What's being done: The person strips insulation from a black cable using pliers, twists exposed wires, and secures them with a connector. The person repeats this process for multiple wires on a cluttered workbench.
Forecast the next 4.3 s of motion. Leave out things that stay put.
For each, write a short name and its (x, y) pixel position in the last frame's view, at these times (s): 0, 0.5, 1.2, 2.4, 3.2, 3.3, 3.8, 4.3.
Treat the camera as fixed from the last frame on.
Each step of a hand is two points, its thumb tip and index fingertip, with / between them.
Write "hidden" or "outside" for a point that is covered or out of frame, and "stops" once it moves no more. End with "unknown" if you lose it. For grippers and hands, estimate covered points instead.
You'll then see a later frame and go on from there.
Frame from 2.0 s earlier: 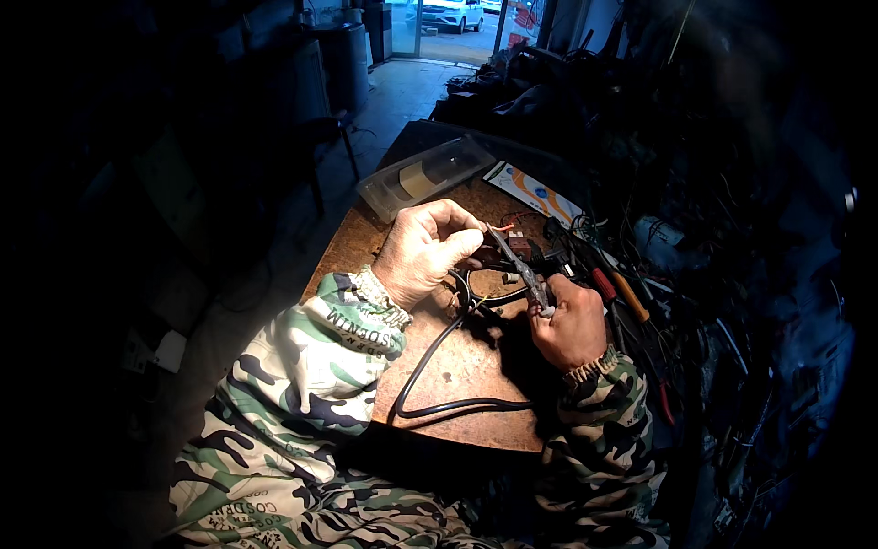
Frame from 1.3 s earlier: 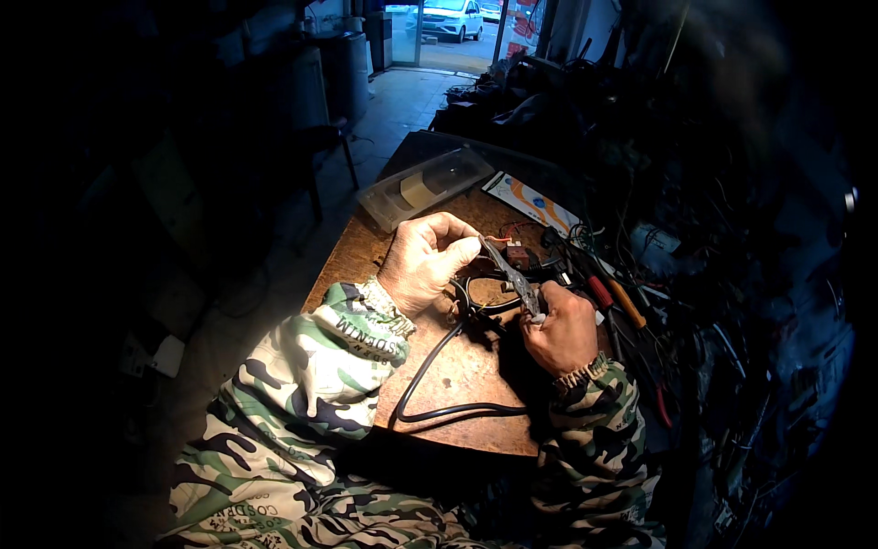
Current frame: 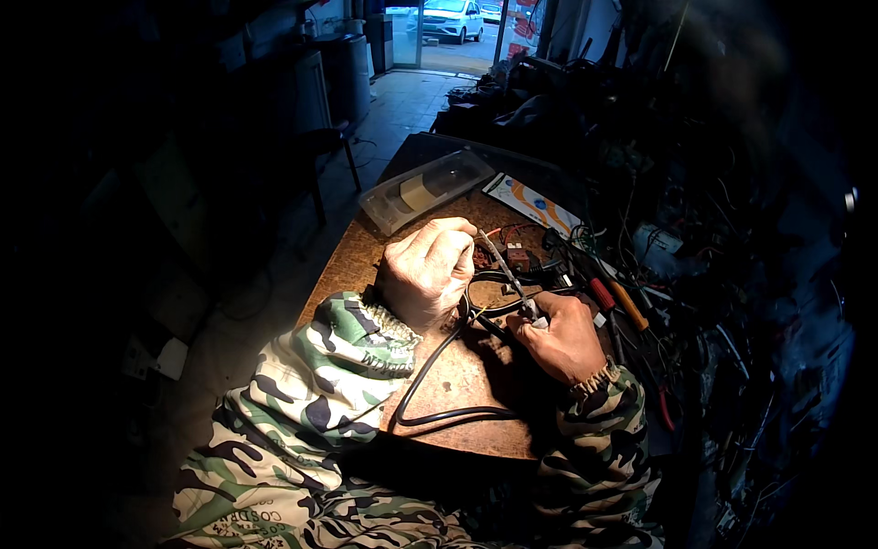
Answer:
left hand: (465, 242)/(466, 238) (465, 245)/(466, 241) (466, 248)/(466, 239) (466, 245)/(474, 247) (452, 244)/(448, 243) (467, 246)/(463, 245) stops
right hand: (517, 323)/(527, 318) (518, 323)/(528, 321) (518, 312)/(532, 303) (518, 318)/(529, 308) (507, 319)/(516, 298) (521, 323)/(531, 303) (517, 318)/(533, 314) (522, 320)/(537, 320)

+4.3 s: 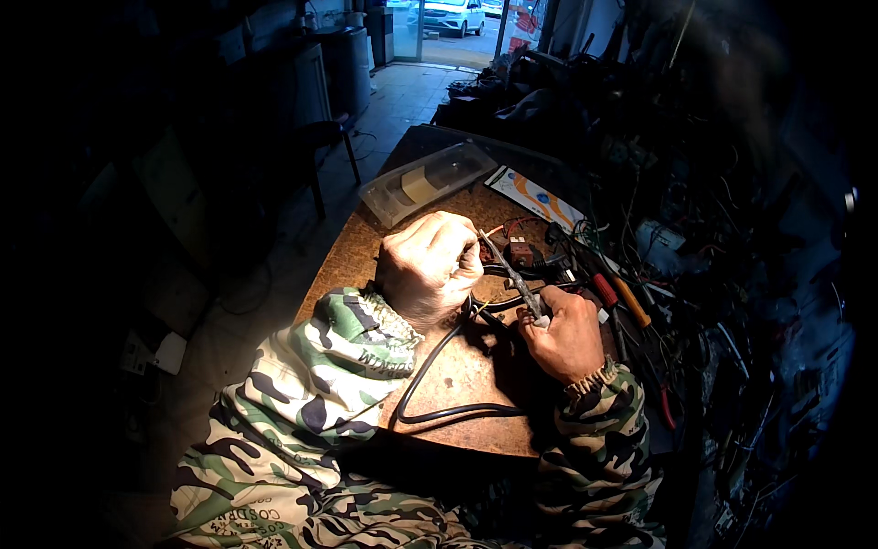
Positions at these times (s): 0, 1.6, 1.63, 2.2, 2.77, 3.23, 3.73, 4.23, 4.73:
grey wire stripper pliers: (520, 284) (519, 285) (519, 284) (524, 280) (527, 277) (542, 280) stops
short thin reddish wire: (484, 236) (482, 236) (482, 236) (486, 238) (486, 240) (502, 258) (513, 291) (516, 302) (516, 299)
left hand: (471, 243)/(468, 241) (469, 246)/(468, 242) (468, 245)/(467, 242) (471, 244)/(469, 242) (476, 246)/(476, 245) (490, 258)/(490, 260) (506, 291)/(504, 293) (507, 297)/(507, 301) (507, 294)/(508, 299)
right hand: (526, 315)/(542, 316) (533, 319)/(542, 316) (532, 317)/(543, 316) (532, 313)/(544, 309) (528, 306)/(546, 299) (538, 292)/(569, 261) (516, 300)/(512, 287) (522, 304)/(517, 305) (518, 304)/(517, 306)

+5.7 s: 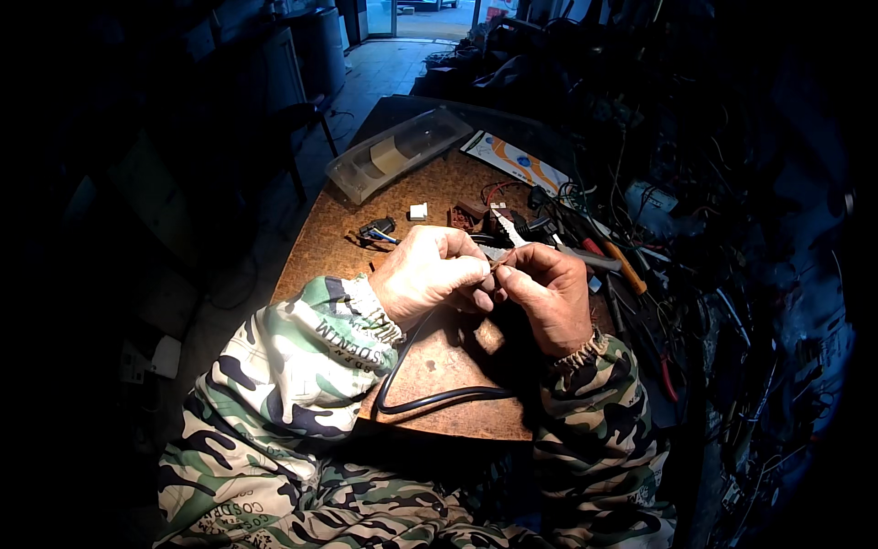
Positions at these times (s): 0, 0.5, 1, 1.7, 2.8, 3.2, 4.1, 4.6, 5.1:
short thin reddish wire: (494, 266) (498, 263) (498, 257) (485, 251) (496, 249) (491, 254) (493, 250) (486, 253) (480, 235)
left hand: (485, 267)/(486, 270) (489, 269)/(487, 265) (489, 271)/(492, 254) (482, 253)/(481, 256) (477, 236)/(475, 253) (480, 243)/(480, 259) (486, 247)/(486, 259) (481, 247)/(482, 259) (469, 230)/(468, 242)
right hand: (500, 270)/(496, 270) (505, 265)/(496, 267) (504, 262)/(493, 266) (528, 258)/(531, 244) (513, 264)/(514, 250) (502, 267)/(502, 258) (500, 256)/(504, 254) (498, 261)/(504, 265) (531, 243)/(527, 230)

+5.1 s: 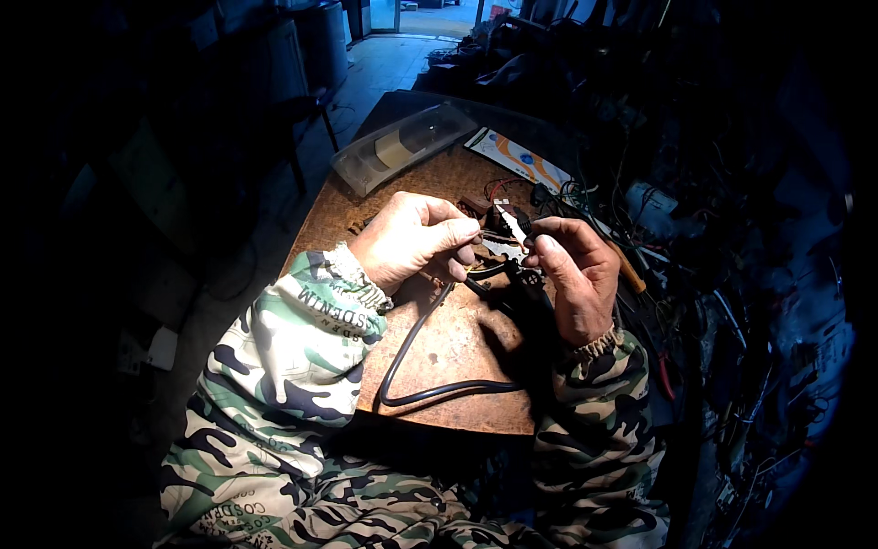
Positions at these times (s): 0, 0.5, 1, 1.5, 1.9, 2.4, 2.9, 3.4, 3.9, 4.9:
short thin reddish wire: (486, 229) (494, 244) (500, 253) (488, 229) (352, 112) (372, 96) (468, 170) (464, 178) (433, 169) (472, 266)
black power cable: (384, 399) (384, 399) (384, 399) (384, 399) (383, 398) (399, 398) (383, 394) (385, 396) (387, 372) (380, 369)
left hand: (476, 224)/(473, 236) (482, 235)/(481, 248) (487, 247)/(487, 255) (468, 213)/(471, 223) (335, 116)/(350, 122) (358, 122)/(367, 128) (443, 185)/(448, 188) (438, 190)/(452, 193) (406, 181)/(409, 180) (471, 276)/(458, 258)
right hand: (537, 238)/(533, 226) (511, 258)/(507, 246) (511, 260)/(514, 262) (521, 241)/(526, 234) (490, 250)/(496, 249) (433, 239)/(438, 233) (492, 234)/(494, 233) (490, 236)/(493, 229) (531, 285)/(532, 281) (521, 310)/(526, 311)

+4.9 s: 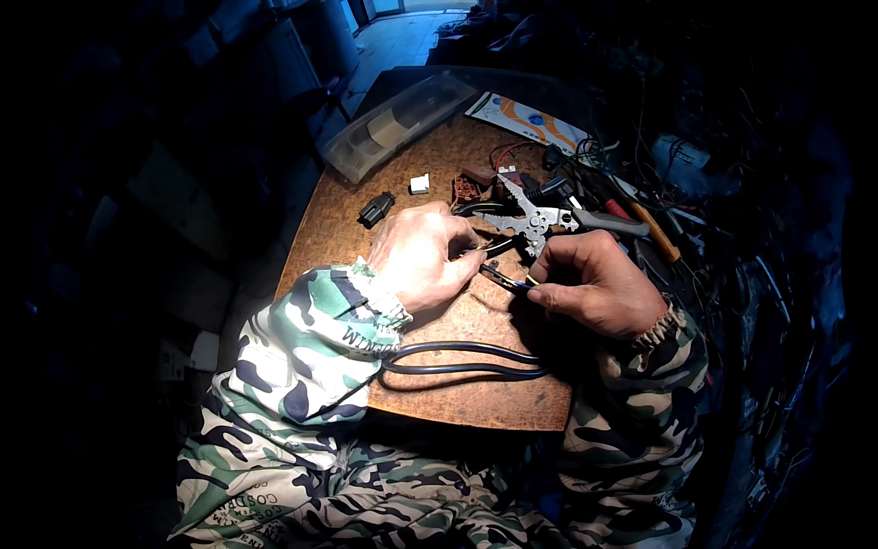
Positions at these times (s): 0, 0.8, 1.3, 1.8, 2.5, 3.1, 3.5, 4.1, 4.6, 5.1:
short thin reddish wire: (481, 247) hidden hidden hidden hidden hidden hidden hidden (476, 326) hidden
black power cable: (388, 362) (396, 366) (398, 366) (397, 366) (397, 363) (397, 365) (390, 367) (404, 365) (427, 413) (456, 414)
left hand: (481, 258)/(467, 240) (490, 251)/(489, 241) (484, 242)/(481, 231) (493, 249)/(495, 234) (492, 242)/(499, 226) (485, 238)/(487, 228) (484, 231)/(485, 220) (487, 260)/(486, 253) (475, 349)/(472, 337) (474, 358)/(481, 345)
right hand: (531, 295)/(537, 295) (525, 247)/(520, 230) (522, 246)/(521, 238) (513, 248)/(512, 234) (516, 239)/(517, 249) (515, 242)/(515, 249) (517, 238)/(515, 247) (511, 264)/(518, 259) (508, 350)/(504, 326) (504, 366)/(512, 355)

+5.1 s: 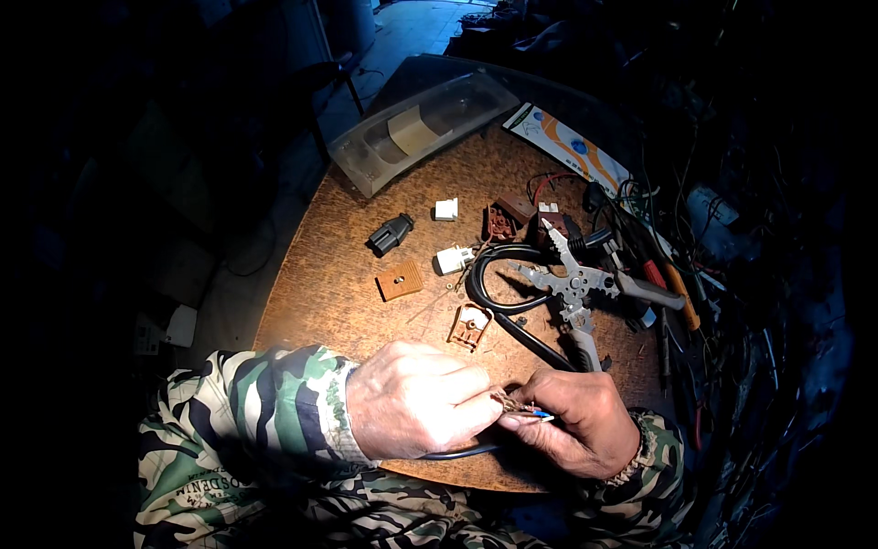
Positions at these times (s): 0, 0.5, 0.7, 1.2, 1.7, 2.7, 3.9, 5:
short thin reddish wire: hidden hidden hidden (484, 360) (481, 311) (479, 314) (480, 228) (498, 264)
black power cable: (439, 454) (458, 456) (449, 458) (403, 453) (399, 427) (411, 407) (372, 384) (373, 382)
left hand: (474, 411)/(485, 399) (470, 432)/(472, 423) (467, 429)/(467, 419) (487, 409)/(488, 393) (483, 378)/(490, 363) (467, 336)/(461, 299) (484, 238)/(489, 238) (488, 261)/(498, 250)
right hand: (507, 426)/(516, 412) (516, 436)/(518, 426) (518, 436)/(517, 424) (526, 407)/(527, 413) (528, 372)/(517, 382) (580, 329)/(573, 337) (520, 279)/(507, 279) (511, 275)/(501, 275)

